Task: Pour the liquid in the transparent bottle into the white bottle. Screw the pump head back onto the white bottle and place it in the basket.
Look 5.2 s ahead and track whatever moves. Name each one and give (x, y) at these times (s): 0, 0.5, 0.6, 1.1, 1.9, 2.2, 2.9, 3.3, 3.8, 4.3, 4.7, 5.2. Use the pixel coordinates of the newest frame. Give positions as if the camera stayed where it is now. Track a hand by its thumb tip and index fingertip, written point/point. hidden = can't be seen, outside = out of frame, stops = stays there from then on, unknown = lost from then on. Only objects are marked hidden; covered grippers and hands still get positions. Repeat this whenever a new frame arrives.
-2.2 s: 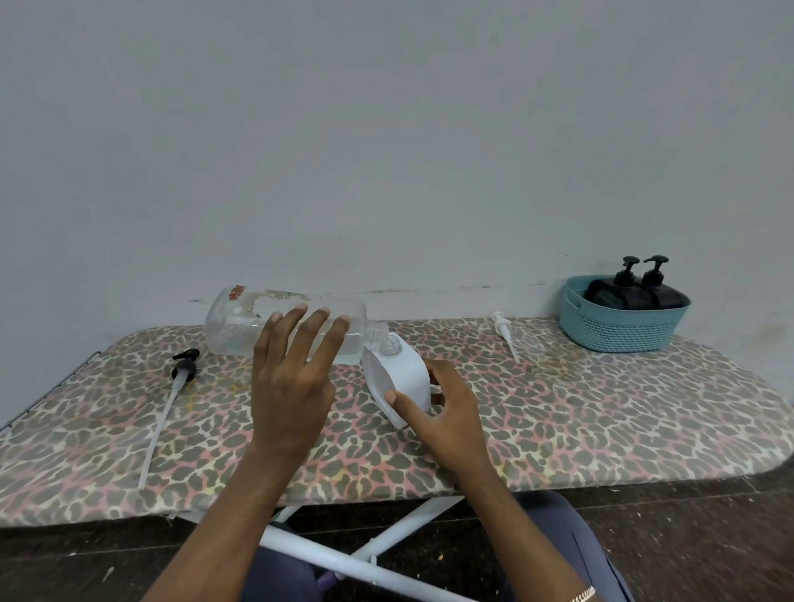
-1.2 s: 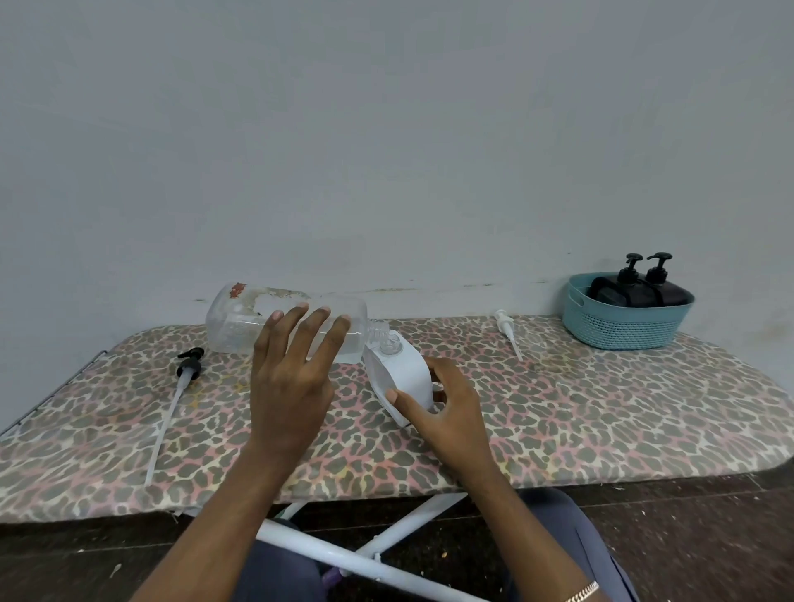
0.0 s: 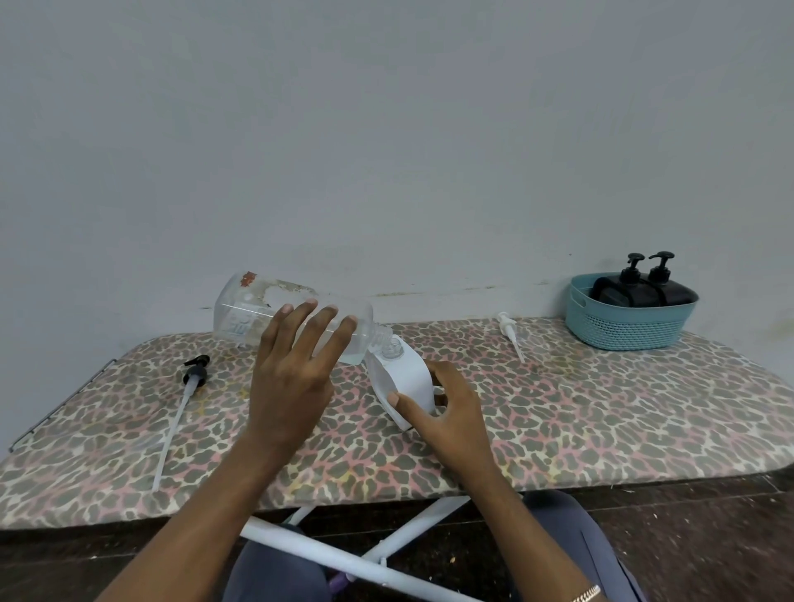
transparent plastic bottle: (298, 318) (304, 307) (306, 304) (322, 284) (357, 262) (366, 260) (314, 297) (326, 333) (306, 353) stops
white pump head: (509, 329) (509, 329) (509, 329) (509, 329) (509, 329) (509, 329) (509, 329) (509, 329) (509, 329) (509, 329) (509, 329) (478, 303)
left hand: (294, 353)/(333, 314) (299, 335)/(339, 308) (301, 330)/(341, 307) (328, 310)/(360, 301) (364, 296)/(387, 300) (371, 296)/(394, 299) (314, 322)/(362, 300) (339, 353)/(310, 311) (329, 352)/(268, 322) (397, 383)/(355, 358) (442, 403)/(376, 352) (407, 406)/(374, 371)
right hand: (394, 391)/(413, 361) (395, 391)/(414, 362) (394, 390)/(414, 362) (395, 391)/(415, 363) (396, 389)/(415, 361) (397, 387)/(416, 362) (399, 386)/(416, 363) (400, 386)/(418, 361) (397, 388)/(419, 360) (408, 377)/(419, 377) (453, 358)/(417, 390) (482, 319)/(506, 318)

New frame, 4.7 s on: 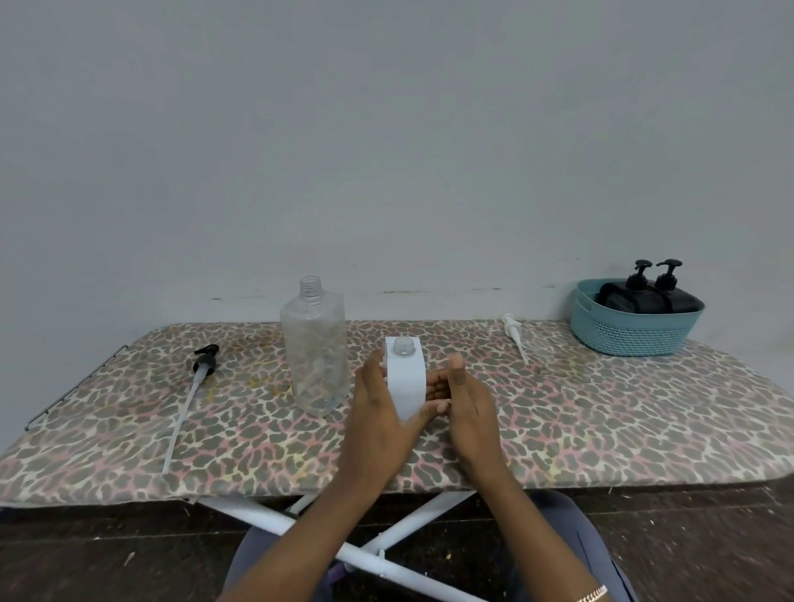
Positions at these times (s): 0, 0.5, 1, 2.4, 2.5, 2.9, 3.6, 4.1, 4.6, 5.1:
white pump head: (514, 330) (482, 302) (454, 275) (413, 336) stops
left hand: (446, 400)/(383, 348) (412, 401)/(381, 367) (411, 396)/(377, 364) (414, 401)/(381, 355) stops
right hand: (458, 357)/(422, 386) (487, 320)/(511, 319) (447, 272)/(452, 281) (381, 354)/(416, 340) (382, 355)/(407, 330) (389, 357)/(422, 355) (386, 349)/(409, 344) (382, 346)/(417, 349) (381, 353)/(417, 353) (398, 360)/(401, 351)

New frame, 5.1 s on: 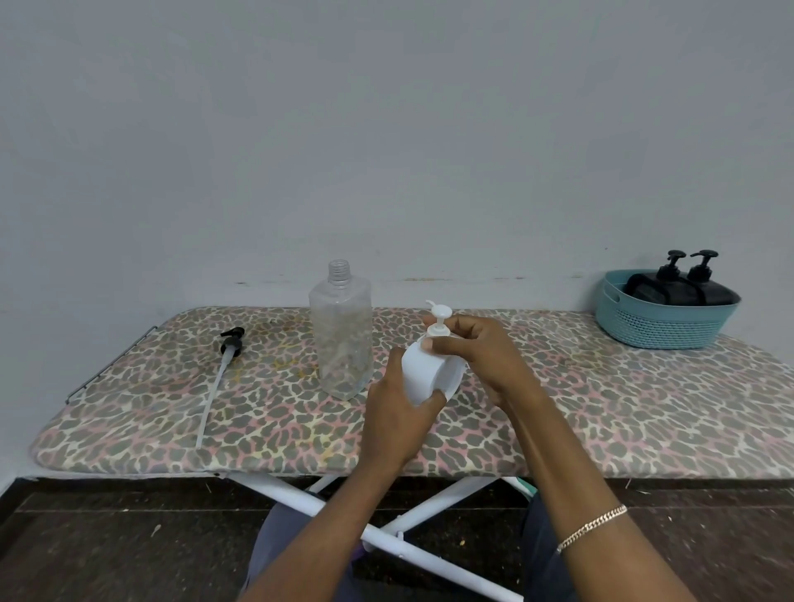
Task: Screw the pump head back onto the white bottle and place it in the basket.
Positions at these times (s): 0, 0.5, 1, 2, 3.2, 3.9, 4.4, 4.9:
white plastic bottle: (432, 371) (423, 370) (430, 375) (587, 286) (649, 284) (645, 286) (639, 290) (639, 290)
white pump head: (439, 321) (437, 322) (434, 324) (608, 232) (654, 253) (651, 261) (648, 268) (648, 268)
left hand: (440, 386)/(410, 346) (445, 382)/(414, 348) (438, 381)/(408, 343) (571, 284)/(561, 264) (656, 246)/(631, 285) (671, 257)/(636, 268) (580, 293)/(546, 277) (467, 331)/(439, 304)
right hand: (425, 345)/(427, 336) (419, 331)/(435, 334) (429, 370)/(429, 318) (612, 272)/(624, 271) (636, 282)/(656, 290) (638, 294)/(659, 299) (581, 301)/(603, 285) (479, 332)/(495, 311)

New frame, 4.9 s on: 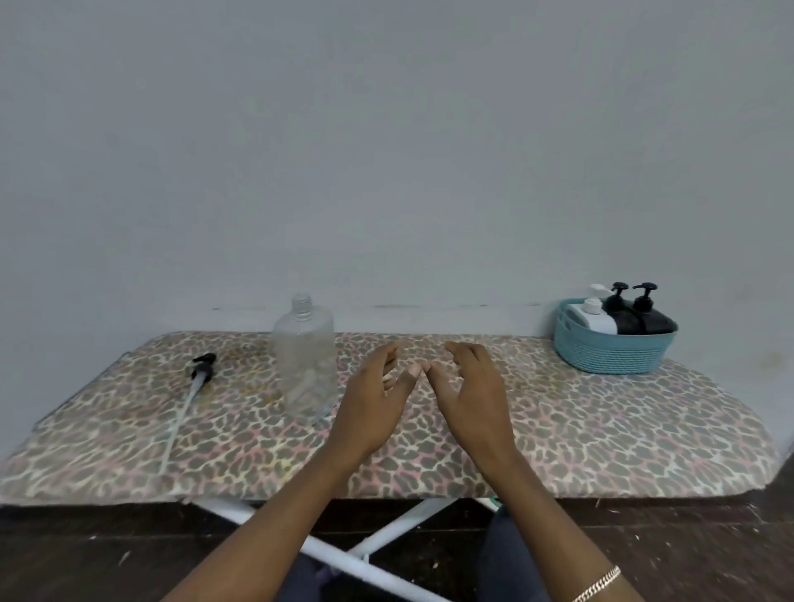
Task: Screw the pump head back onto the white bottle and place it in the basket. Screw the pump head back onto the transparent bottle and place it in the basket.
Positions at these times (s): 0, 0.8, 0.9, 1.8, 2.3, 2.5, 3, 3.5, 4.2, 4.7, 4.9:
transparent plastic bottle: (305, 360) (305, 360) (305, 360) (305, 360) (305, 360) (305, 360) (305, 360) (305, 360) (314, 361) (390, 344) (421, 343)
black pump head with long tube: (202, 371) (202, 371) (202, 371) (199, 365) (198, 293) (196, 238) (260, 95) (294, 146) (312, 262) (390, 265) (427, 273)
left hand: (417, 361)/(396, 335) (182, 407)/(177, 390) (175, 411)/(170, 398) (177, 425)/(172, 423) (169, 381)/(177, 377) (179, 334)/(182, 336) (263, 223)/(264, 218) (293, 251)/(298, 246) (327, 352)/(290, 331) (398, 326)/(371, 307) (431, 329)/(407, 314)
right hand: (431, 362)/(448, 341) (210, 407)/(222, 391) (190, 397)/(201, 394) (198, 373)/(206, 369) (175, 302)/(198, 305) (164, 241)/(189, 249) (219, 104)/(245, 106) (266, 156)/(281, 155) (298, 273)/(299, 263) (382, 277)/(382, 260) (420, 284)/(423, 269)

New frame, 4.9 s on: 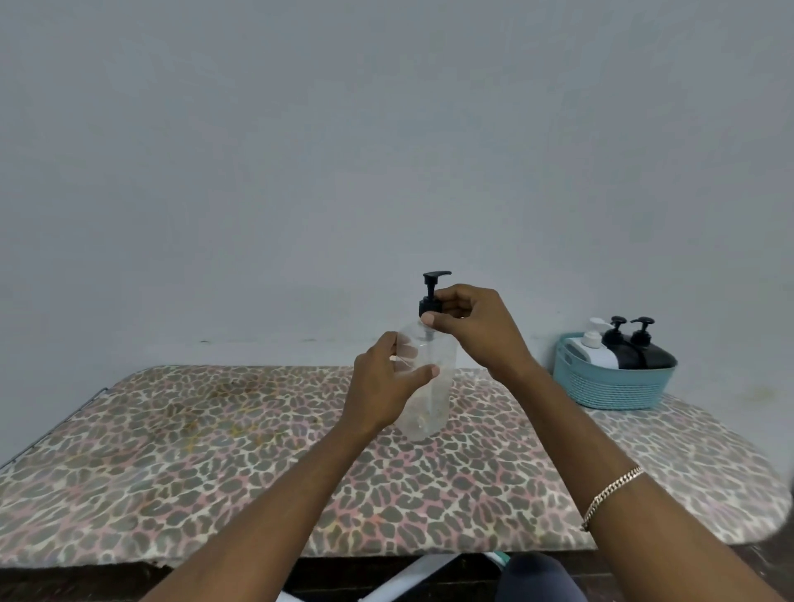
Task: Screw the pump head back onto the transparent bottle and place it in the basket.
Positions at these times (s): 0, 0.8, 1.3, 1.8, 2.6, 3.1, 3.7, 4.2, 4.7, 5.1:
transparent plastic bottle: (424, 379) (439, 388) (439, 388) (439, 389) (437, 390) (437, 389) (437, 391) (454, 384) (519, 352) (549, 333)
black pump head with long tube: (431, 305) (441, 321) (442, 322) (442, 323) (440, 327) (439, 326) (439, 326) (460, 325) (526, 300) (557, 292)
left hand: (437, 364)/(410, 349) (444, 379)/(423, 360) (443, 379)/(423, 360) (443, 380)/(423, 361) (441, 383)/(421, 363) (443, 382)/(421, 363) (448, 379)/(428, 359) (449, 370)/(445, 337) (516, 336)/(490, 319) (561, 337)/(527, 307)
right hand: (426, 318)/(429, 302) (419, 330)/(442, 315) (416, 331)/(445, 318) (417, 330)/(448, 321) (437, 349)/(434, 333) (424, 337)/(432, 328) (445, 417)/(448, 367) (460, 402)/(464, 373) (516, 369)/(533, 356) (542, 347)/(562, 347)

